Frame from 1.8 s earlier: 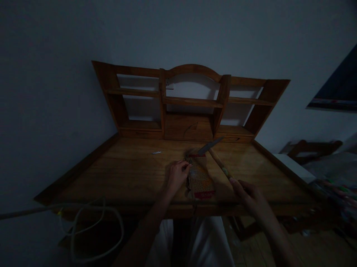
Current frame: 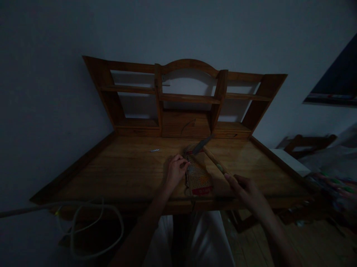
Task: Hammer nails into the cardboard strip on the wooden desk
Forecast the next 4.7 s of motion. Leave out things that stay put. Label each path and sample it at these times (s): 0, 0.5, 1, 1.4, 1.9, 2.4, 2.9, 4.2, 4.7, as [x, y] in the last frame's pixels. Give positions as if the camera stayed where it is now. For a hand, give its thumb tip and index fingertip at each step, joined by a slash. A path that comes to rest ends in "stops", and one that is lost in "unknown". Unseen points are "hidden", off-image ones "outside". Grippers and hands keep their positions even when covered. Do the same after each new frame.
wooden-handled hammer: [217, 164] [213, 162] [210, 164] [208, 167] [214, 162] [212, 162] [210, 170] [212, 165] [211, 163]
right hand: [228, 178]/[233, 190] [225, 177]/[229, 185] [224, 184]/[228, 182] [220, 183]/[224, 184] [226, 180]/[228, 180] [225, 179]/[227, 184] [221, 184]/[226, 188] [224, 182]/[228, 186] [224, 180]/[229, 186]

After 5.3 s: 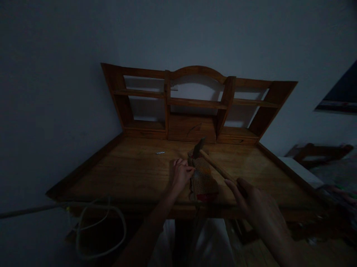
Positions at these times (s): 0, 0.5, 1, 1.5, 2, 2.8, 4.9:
wooden-handled hammer: [216, 168] [216, 169] [215, 171] [215, 173] [228, 166] stops
right hand: [229, 185]/[235, 192] [232, 188]/[236, 194] [228, 186]/[234, 193] [228, 189]/[231, 195] [237, 182]/[239, 195] [232, 182]/[236, 190] [234, 178]/[236, 189]

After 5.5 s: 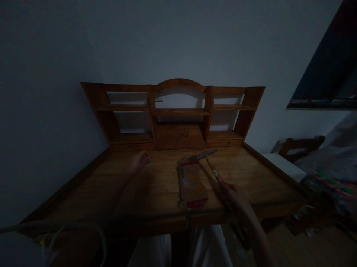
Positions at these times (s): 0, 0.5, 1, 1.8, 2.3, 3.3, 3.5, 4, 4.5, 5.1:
wooden-handled hammer: [213, 170] [213, 169] [212, 169] [212, 170] [212, 170] [211, 171] [211, 171] [216, 173] [206, 193] [209, 190]
small metal nail: [149, 159] [161, 170] [175, 182] [182, 179] [184, 181] [186, 183] [186, 185] [185, 185] [184, 188] [185, 189]
left hand: [152, 160]/[150, 162] [166, 188]/[166, 190] [175, 181]/[175, 178] [182, 179]/[183, 180] [183, 182]/[184, 182] [185, 185]/[186, 184] [185, 185]/[186, 185] [185, 186]/[186, 187] [186, 187]/[187, 188] [183, 187]/[184, 187]

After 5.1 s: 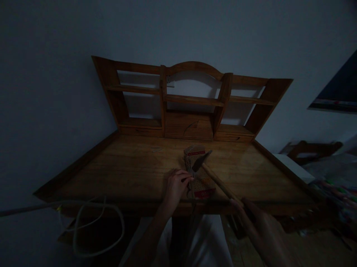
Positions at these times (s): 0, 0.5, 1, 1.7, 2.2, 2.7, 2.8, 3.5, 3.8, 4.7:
wooden-handled hammer: [218, 182] [233, 162] [229, 163] [228, 163] [228, 163] [227, 163] [227, 163] [227, 163] [227, 166] [218, 188]
small metal nail: hidden hidden [156, 150] [155, 148] [167, 158] [184, 173] [190, 176] [194, 177] [194, 178] [194, 180]
left hand: [191, 176]/[192, 176] [156, 154]/[155, 152] [154, 149]/[153, 146] [155, 144]/[152, 142] [168, 165]/[170, 160] [184, 173]/[183, 173] [190, 175]/[189, 175] [194, 179]/[193, 178] stops
right hand: [235, 207]/[237, 207] [236, 173]/[238, 185] [234, 173]/[236, 185] [232, 175]/[236, 185] [232, 175]/[236, 186] [233, 174]/[235, 185] [233, 174]/[236, 185] [231, 176]/[236, 185] [233, 179]/[237, 192] [244, 220]/[241, 210]

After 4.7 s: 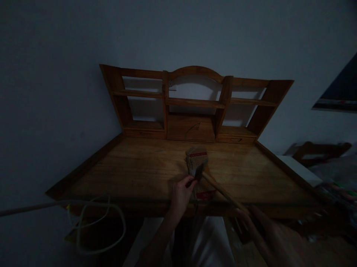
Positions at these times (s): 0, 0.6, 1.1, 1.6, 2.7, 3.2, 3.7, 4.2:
wooden-handled hammer: [220, 189] [221, 186] [232, 163] hidden [227, 163] [224, 163] stops
small metal nail: [196, 181] [198, 181] [192, 175] hidden hidden hidden hidden hidden
small metal nail: [159, 151] [159, 151] [159, 151] [159, 151] [159, 151] [164, 146] [172, 153] [182, 161]
left hand: [196, 181]/[197, 180] [197, 182]/[197, 180] [190, 176]/[191, 175] [188, 186]/[202, 176] [156, 152]/[156, 151] [165, 147]/[166, 147] unknown
right hand: [246, 220]/[243, 211] [244, 216]/[243, 209] [237, 175]/[239, 187] unknown

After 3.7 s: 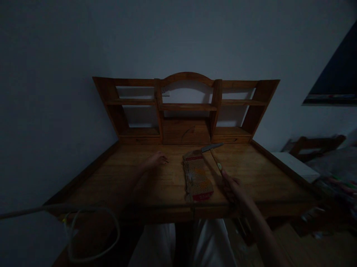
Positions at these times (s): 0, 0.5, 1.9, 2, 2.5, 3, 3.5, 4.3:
wooden-handled hammer: [218, 165] [218, 164] [228, 177] [226, 180] [220, 187] [222, 185] [216, 196] [227, 173]
small metal nail: [167, 158] [177, 165] [193, 186] stops
right hand: [224, 173]/[228, 185] [224, 173]/[227, 185] [247, 204]/[247, 206] [249, 209]/[249, 202] [246, 222]/[245, 207] [248, 222]/[248, 210] [238, 224]/[239, 214] [236, 188]/[240, 202]

